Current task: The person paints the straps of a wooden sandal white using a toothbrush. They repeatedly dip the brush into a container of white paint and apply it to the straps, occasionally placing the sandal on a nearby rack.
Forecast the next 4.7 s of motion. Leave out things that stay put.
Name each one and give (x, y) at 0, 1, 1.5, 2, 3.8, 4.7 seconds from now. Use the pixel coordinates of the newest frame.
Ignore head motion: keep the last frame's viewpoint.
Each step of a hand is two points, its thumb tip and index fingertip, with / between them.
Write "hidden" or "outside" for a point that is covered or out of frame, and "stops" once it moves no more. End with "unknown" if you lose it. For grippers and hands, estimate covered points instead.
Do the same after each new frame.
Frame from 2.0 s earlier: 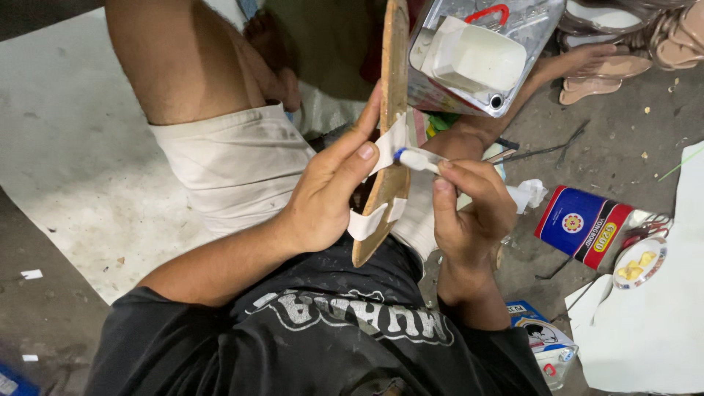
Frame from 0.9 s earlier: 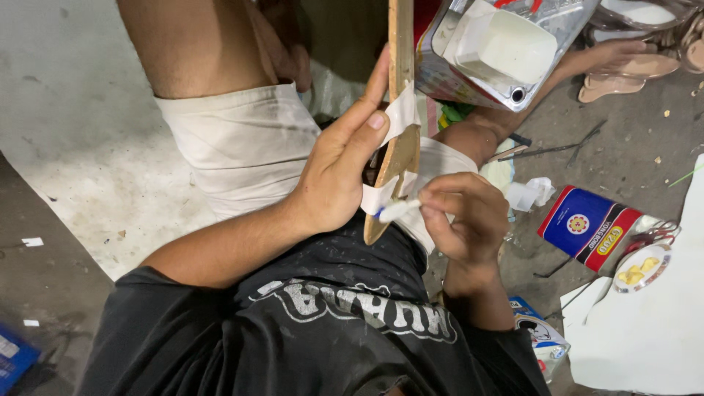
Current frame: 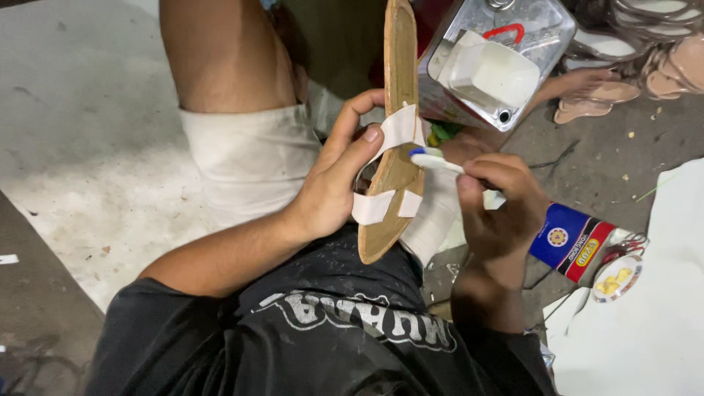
white and blue toothbrush: (451, 167) (477, 125) (563, 106) (622, 141) (612, 196) (664, 209)
tan sandal with white straps: (396, 137) (124, 104) (477, 160) (541, 166) (661, 92) outside
left hand: (374, 132)/(392, 99) (157, 120)/(149, 60) (428, 216)/(417, 130) (275, 188)/(276, 130) (280, 60)/(268, 50) (321, 120)/(320, 84)
right hand: (471, 172)/(481, 166) (458, 128)/(459, 121) (486, 148)/(483, 133) (594, 186)/(577, 158) (677, 189)/(656, 156) outside

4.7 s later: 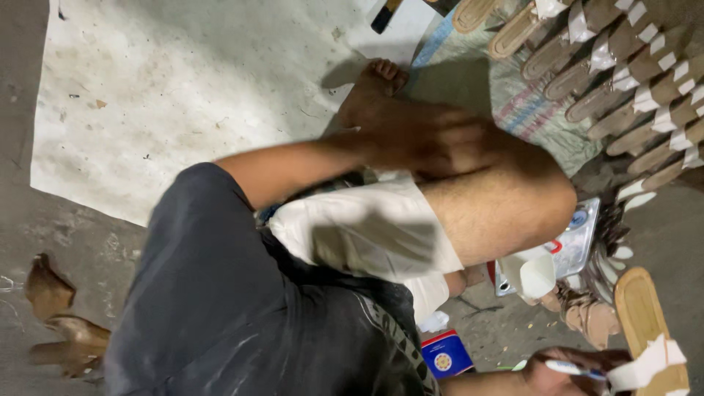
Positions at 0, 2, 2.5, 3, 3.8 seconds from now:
white and blue toothbrush: (574, 370) (528, 320) (538, 352) (583, 360) (561, 294)
tan sandal with white straps: (651, 346) hidden outside outside hidden
tan sandal with white straps: hidden hidden hidden outside (532, 201)
right hand: outside/(623, 368) (562, 313)/(554, 317) (559, 341)/(563, 349) (565, 338)/(569, 344) (550, 286)/(534, 291)

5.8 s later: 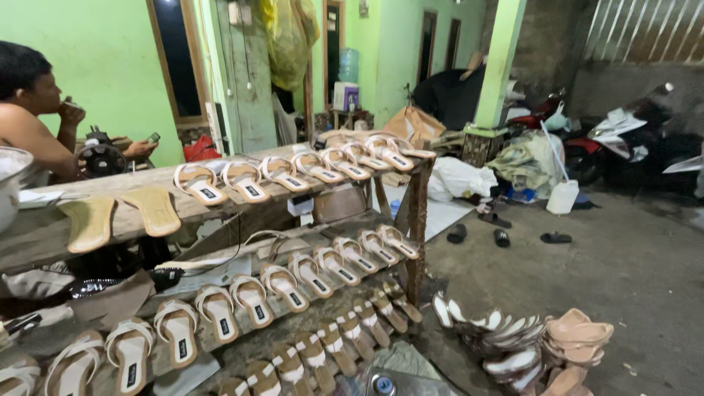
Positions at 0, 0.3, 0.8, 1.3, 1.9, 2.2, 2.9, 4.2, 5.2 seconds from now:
white and blue toothbrush: hidden outside (431, 360) (423, 358) outside (411, 387) (412, 392) (416, 383) (422, 360)
tan sandal with white straps: hidden (373, 395) (351, 384) (359, 391) (369, 363) (368, 361) (382, 369) (388, 374) outside
left hand: (353, 374)/(358, 358) (353, 385)/(359, 358) outside/(343, 365) outside/(346, 372) (390, 395)/(367, 365) outside/(375, 373) outside/(372, 365) outside/(378, 352) (341, 393)/(360, 390)
right hand: (402, 387)/(408, 383) outside (441, 366)/(438, 358) (433, 349)/(430, 346) outside/(419, 395) (417, 393)/(415, 382) (416, 395)/(415, 385) (422, 377)/(420, 368) (439, 356)/(436, 353)

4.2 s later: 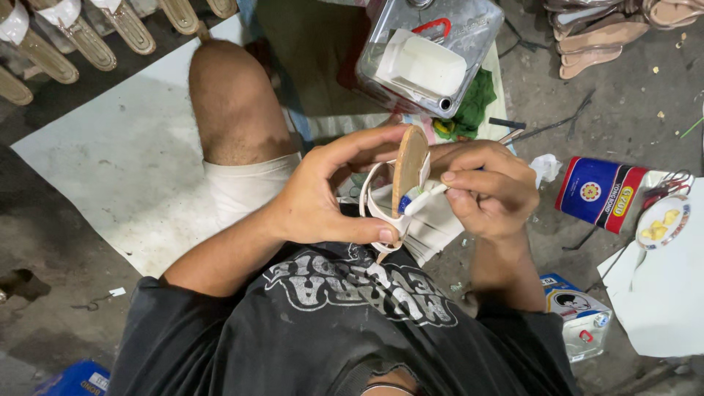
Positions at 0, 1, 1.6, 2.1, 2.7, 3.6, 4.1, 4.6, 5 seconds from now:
white and blue toothbrush: (435, 192) (439, 98) (431, 143) (428, 148) (425, 155) (419, 179) (435, 67) (446, 122) (414, 159)
tan sandal with white straps: (403, 185) (337, 173) (381, 156) (383, 162) (382, 162) (382, 156) (353, 185) (349, 145) (370, 149)
left hand: (389, 238)/(398, 132) (315, 114)/(341, 108) (366, 118)/(371, 59) (370, 137)/(375, 84) (372, 131)/(368, 78) (364, 124)/(366, 77) (339, 171)/(345, 111) (338, 135)/(317, 80) (362, 155)/(336, 81)
right hand: (448, 188)/(453, 176) (464, 102)/(461, 94) (432, 144)/(439, 132) (432, 149)/(437, 142) (432, 159)/(436, 152) (427, 179)/(434, 173) (447, 72)/(450, 65) (453, 128)/(453, 119) (418, 163)/(422, 156)

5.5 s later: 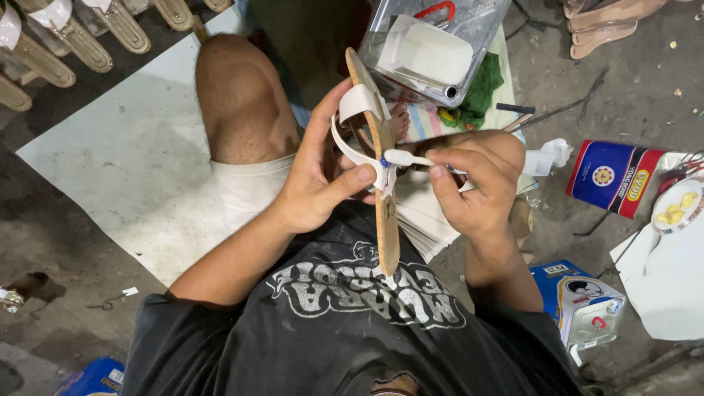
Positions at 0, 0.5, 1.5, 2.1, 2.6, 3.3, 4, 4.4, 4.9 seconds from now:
white and blue toothbrush: (427, 163) (421, 179) (422, 190) (488, 167) (470, 97) (473, 108) (402, 169) (401, 191) (407, 183)
tan sandal with white straps: (376, 156) (362, 132) (366, 122) (397, 118) (393, 119) (346, 133) (373, 150) (372, 135) (380, 134)
left hand: (371, 170)/(347, 82) (361, 152)/(310, 74) (363, 137)/(314, 58) (376, 160)/(362, 89) (378, 149)/(370, 99) (364, 144)/(336, 114) (375, 144)/(360, 156) (378, 141)/(366, 136) (380, 150)/(368, 114)
right hand: (436, 162)/(439, 155) (431, 181)/(434, 172) (431, 190)/(436, 181) (447, 143)/(465, 143) (454, 112)/(458, 97) (484, 112)/(481, 104) (406, 175)/(409, 162) (409, 195)/(411, 186) (416, 186)/(421, 176)

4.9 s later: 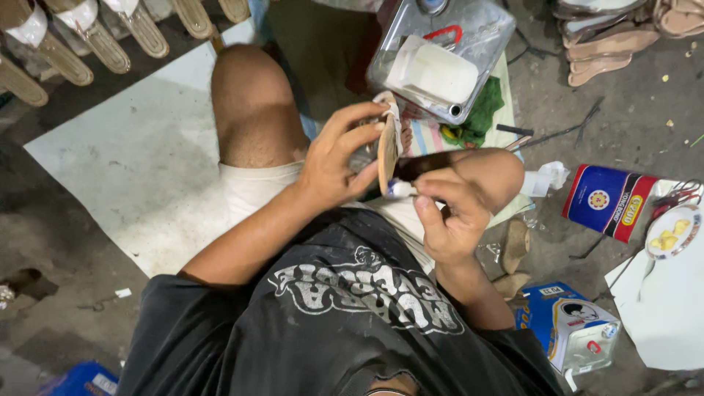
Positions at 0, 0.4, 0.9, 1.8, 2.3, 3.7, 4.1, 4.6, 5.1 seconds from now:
white and blue toothbrush: (411, 190) (469, 120) (463, 139) (436, 170) (427, 183) (427, 199) (419, 198) (417, 182) (492, 123)
tan sandal with white straps: (388, 143) (411, 168) (409, 173) (404, 166) (391, 143) (395, 137) (390, 135) (389, 132) (384, 144)
left hand: (387, 159)/(378, 123) (387, 196)/(412, 142) (389, 197)/(414, 140) (391, 179)/(412, 115) (377, 155)/(383, 91) (384, 154)/(379, 93) (373, 154)/(368, 93) (374, 140)/(368, 84) (402, 183)/(348, 89)
right hand: (420, 194)/(425, 185) (470, 135)/(478, 122) (466, 147)/(473, 138) (444, 169)/(453, 167) (435, 184)/(439, 177) (436, 196)/(440, 190) (425, 197)/(429, 191) (428, 183)/(432, 178) (467, 155)/(453, 117)

